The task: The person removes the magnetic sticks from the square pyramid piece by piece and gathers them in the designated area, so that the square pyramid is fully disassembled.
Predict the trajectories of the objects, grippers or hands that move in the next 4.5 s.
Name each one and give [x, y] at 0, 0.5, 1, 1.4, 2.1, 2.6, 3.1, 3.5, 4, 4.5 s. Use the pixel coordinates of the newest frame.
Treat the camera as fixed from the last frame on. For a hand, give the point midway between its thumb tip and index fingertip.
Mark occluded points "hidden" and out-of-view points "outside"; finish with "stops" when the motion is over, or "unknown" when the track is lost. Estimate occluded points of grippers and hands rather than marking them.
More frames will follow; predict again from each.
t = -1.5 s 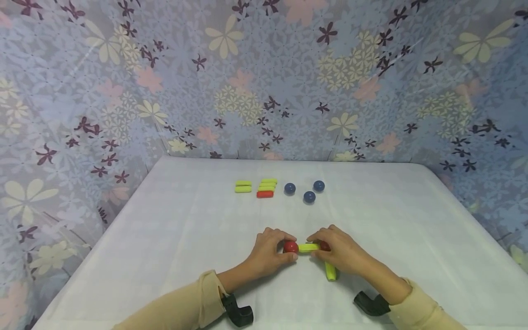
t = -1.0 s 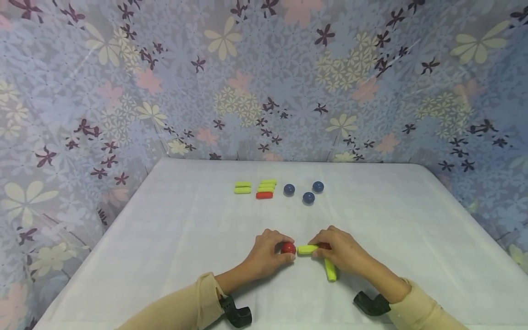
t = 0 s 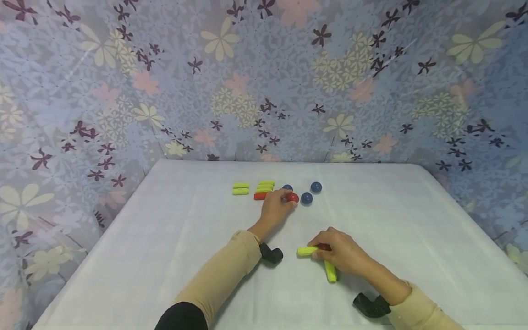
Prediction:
yellow magnetic stick: [307, 251] [307, 251] [308, 251] [308, 251] [310, 250] [310, 250] [308, 249] [268, 224] [238, 200] [240, 195]
left hand: [300, 197] [301, 195] [301, 195] [299, 195] [313, 245] [314, 249] [312, 247] [273, 223] [244, 199] [245, 194]
right hand: [317, 250] [316, 249] [322, 243] [326, 245] stops

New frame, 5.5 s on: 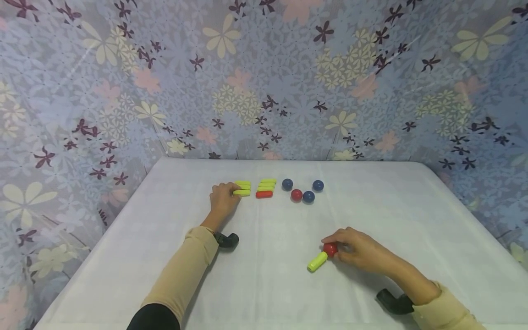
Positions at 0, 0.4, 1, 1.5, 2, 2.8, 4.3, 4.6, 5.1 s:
yellow magnetic stick: [242, 192] [241, 189] [235, 179] stops
yellow magnetic stick: [318, 262] [307, 245] [304, 238] [301, 239] [295, 237] [235, 189] [234, 184] stops
red magnetic ball: [330, 249] [326, 245] [323, 239] [319, 240] [319, 241] [316, 238] [316, 239] [317, 222] [321, 191]
left hand: [247, 192] [248, 186] [303, 234] [309, 241] [304, 238] [244, 189] [261, 241] [263, 250] [264, 252]
right hand: [335, 248] [330, 245] [326, 240] [323, 240] [323, 240] [320, 238] [320, 237] [322, 221] [326, 191]

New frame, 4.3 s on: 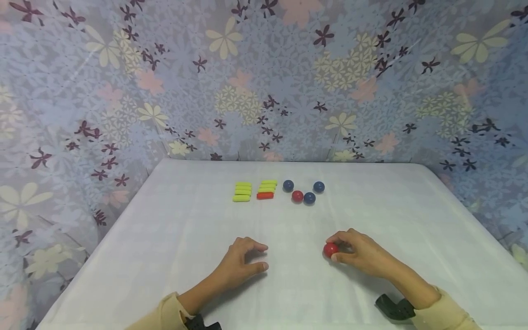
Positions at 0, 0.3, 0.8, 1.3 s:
red magnetic ball: [331, 250] [329, 233] [328, 199] [328, 196]
left hand: [274, 256] [278, 266] stops
right hand: [334, 249] [334, 231] [334, 198] [334, 195]

